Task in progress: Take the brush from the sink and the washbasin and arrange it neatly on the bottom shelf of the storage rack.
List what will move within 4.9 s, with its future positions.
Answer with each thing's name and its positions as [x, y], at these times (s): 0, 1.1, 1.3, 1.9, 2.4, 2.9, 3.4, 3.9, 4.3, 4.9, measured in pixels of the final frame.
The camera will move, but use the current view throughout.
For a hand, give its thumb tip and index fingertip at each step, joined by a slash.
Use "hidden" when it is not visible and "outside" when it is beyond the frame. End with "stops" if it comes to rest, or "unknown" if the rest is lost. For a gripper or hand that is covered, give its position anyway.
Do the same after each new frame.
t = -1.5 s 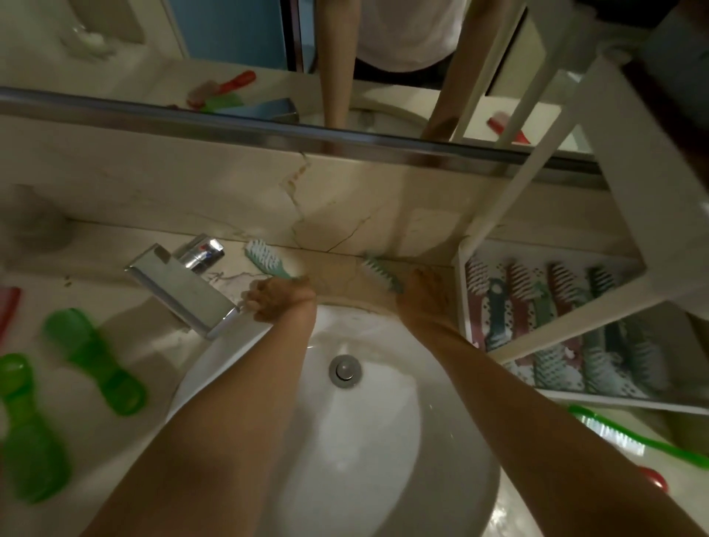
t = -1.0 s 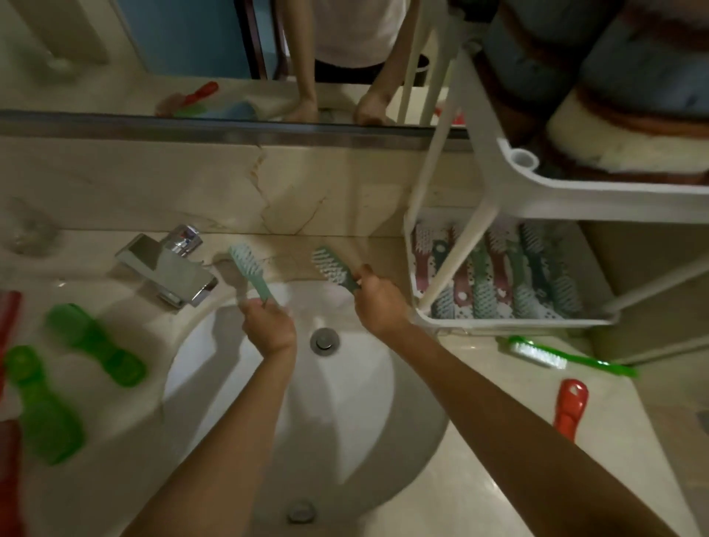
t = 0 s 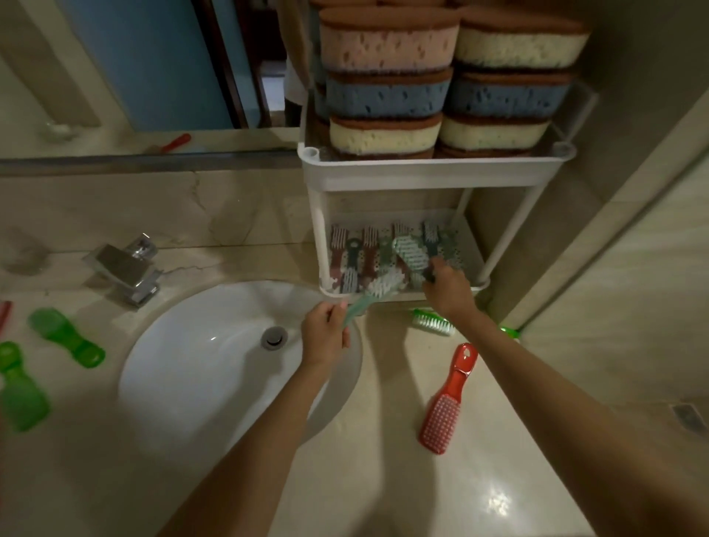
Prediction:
pale green scrub brush: [363, 301] [344, 246] [344, 247] [361, 247] [385, 250] [405, 258] [412, 244] [402, 251] [392, 259] [392, 259]
dark green scrub brush: [425, 270] [368, 261] [368, 263] [381, 264] stops
left hand: [341, 302]/[342, 322] [345, 254]/[354, 254] [344, 254]/[353, 254] [360, 251]/[364, 255] [381, 259]/[385, 260] [393, 268]/[401, 270] [361, 241]/[372, 235] [366, 263]/[369, 266] [361, 268]/[369, 268] [361, 267]/[368, 261]
right hand: [427, 280]/[428, 267] [374, 257]/[360, 243] [369, 261]/[356, 254] [390, 244]/[381, 242] [407, 240]/[410, 228] [423, 246]/[422, 210] [407, 252]/[419, 237] [393, 258]/[400, 262] [402, 264]/[406, 262] [411, 262]/[409, 260]

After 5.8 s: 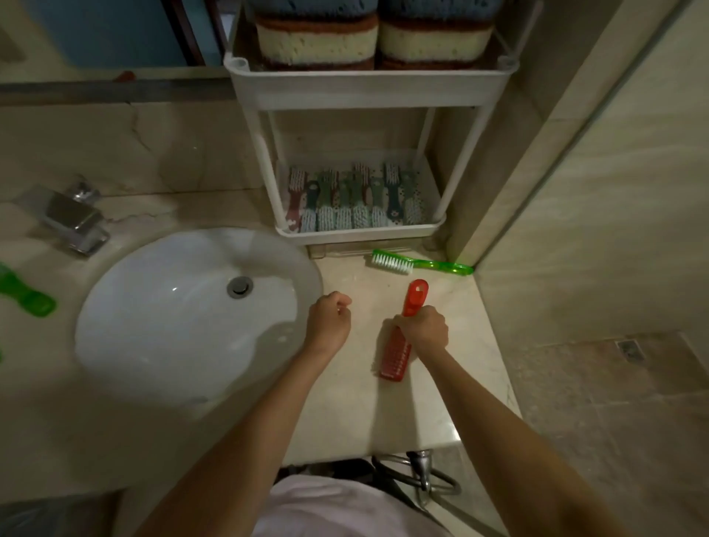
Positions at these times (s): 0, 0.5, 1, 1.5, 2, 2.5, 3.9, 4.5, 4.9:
red plastic brush: [404, 329] [266, 304] [1, 344] outside [35, 324] [284, 288] [381, 186] stops
red plastic brush: hidden outside outside outside outside [206, 294] [327, 204] [332, 200] [366, 195]
left hand: [336, 307]/[346, 300] [210, 318]/[220, 310] outside outside outside [215, 290]/[216, 272] [333, 190]/[324, 198] [334, 182]/[330, 188] [367, 183]/[369, 179]
right hand: [396, 316]/[414, 319] [266, 294]/[262, 301] [3, 339]/outside outside [59, 338]/[35, 333] [300, 298]/[281, 301] [369, 178]/[377, 192] [388, 185]/[384, 191] [374, 206]/[372, 209]

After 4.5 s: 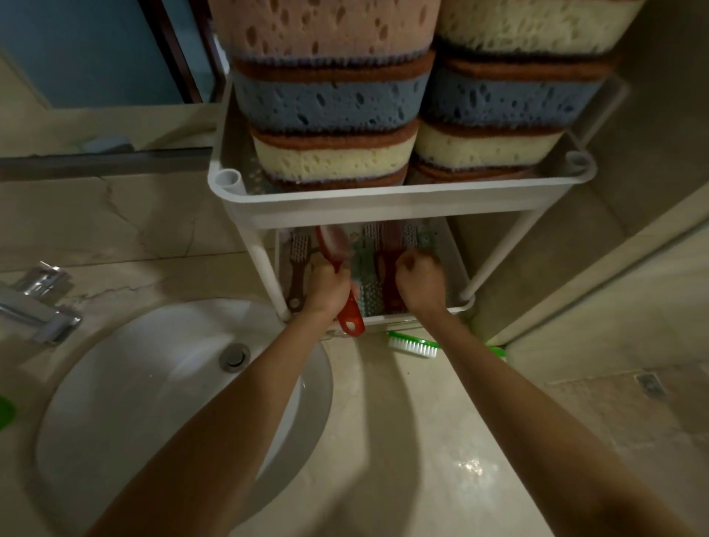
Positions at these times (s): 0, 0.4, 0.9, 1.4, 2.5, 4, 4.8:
red plastic brush: [340, 279] [380, 274] [426, 255] [432, 257] stops
bright green plastic brush: [440, 348] [440, 348] [440, 348] [440, 348] [443, 353] [30, 437] [236, 428]
bright green plastic brush: hidden hidden hidden hidden hidden outside [91, 394]
left hand: [342, 261]/[337, 265] [382, 262]/[384, 256] [429, 251]/[423, 241] [384, 257]/[395, 256] [345, 345]/[356, 341] outside [79, 424]/[86, 403]
right hand: [405, 262]/[400, 266] [393, 296]/[389, 296] [415, 281]/[427, 286] [431, 263]/[437, 253] [432, 359]/[429, 341] outside/[6, 422] [200, 424]/[222, 389]

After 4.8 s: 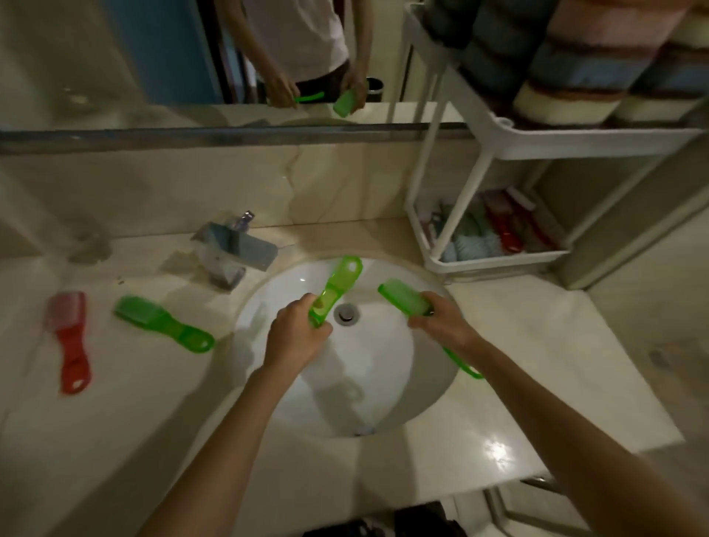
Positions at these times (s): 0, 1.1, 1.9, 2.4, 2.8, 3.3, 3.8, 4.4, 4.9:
bright green plastic brush: [431, 328] [477, 223] [469, 220] stops
bright green plastic brush: [328, 300] [457, 265] [458, 260] [506, 248] [470, 219] [442, 226] stops
left hand: [324, 321]/[319, 310] [461, 279]/[450, 267] [462, 274]/[451, 263] [503, 244]/[512, 236] [470, 240]/[465, 219] [449, 245]/[449, 248] [443, 248]/[446, 251] [409, 265]/[414, 265] [193, 360]/[200, 356]
right hand: [405, 325]/[408, 305] [475, 208]/[492, 189] [498, 207]/[493, 218] [543, 249]/[541, 253] [488, 232]/[488, 238] [465, 233]/[460, 238] [458, 234]/[461, 246] [469, 250]/[471, 266] [256, 352]/[255, 353]

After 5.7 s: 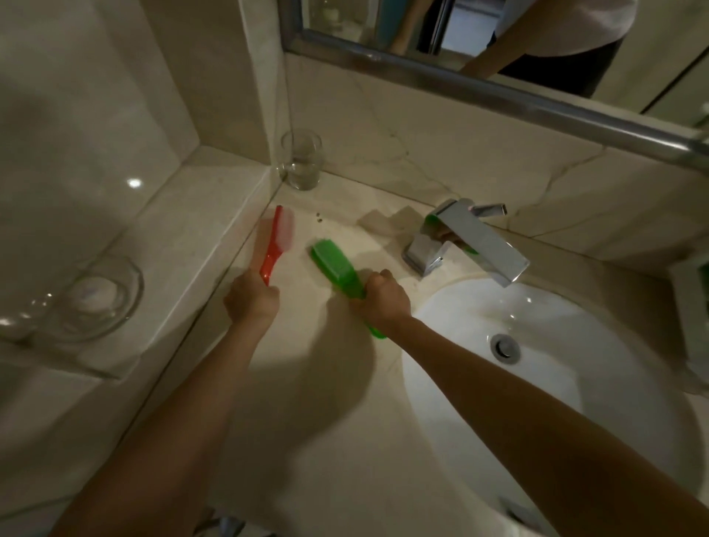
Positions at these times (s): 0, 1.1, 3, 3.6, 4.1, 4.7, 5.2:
red plastic brush: [271, 255] outside outside outside stops
bright green plastic brush: [351, 287] outside outside outside outside outside outside
left hand: [267, 286]/[256, 278] outside outside outside outside outside outside
right hand: [350, 291]/[357, 284] outside outside outside outside outside outside

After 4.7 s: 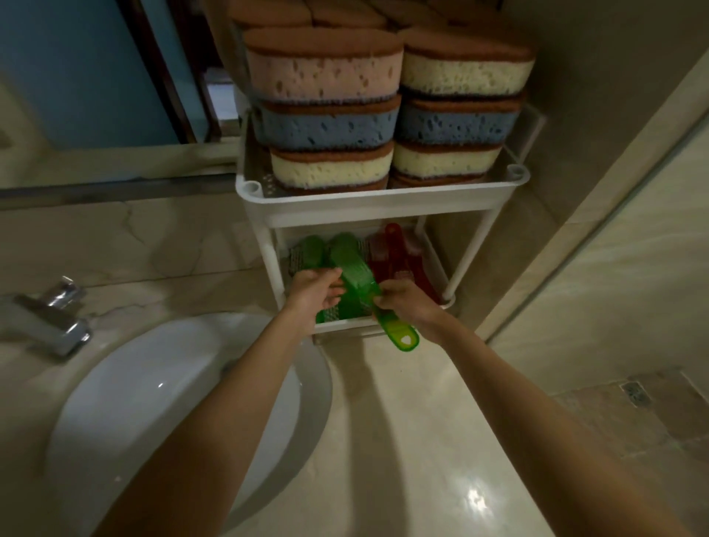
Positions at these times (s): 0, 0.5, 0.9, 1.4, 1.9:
bright green plastic brush: [373, 297] [370, 263] [363, 265] [366, 270] [366, 272]
left hand: [341, 269]/[343, 274] [327, 260]/[322, 251] [359, 282]/[344, 277] [325, 284]/[328, 283] [327, 290]/[334, 285]
right hand: [377, 306]/[374, 306] [402, 270]/[404, 265] [367, 261]/[367, 257] [362, 268]/[363, 263] [370, 271]/[367, 267]

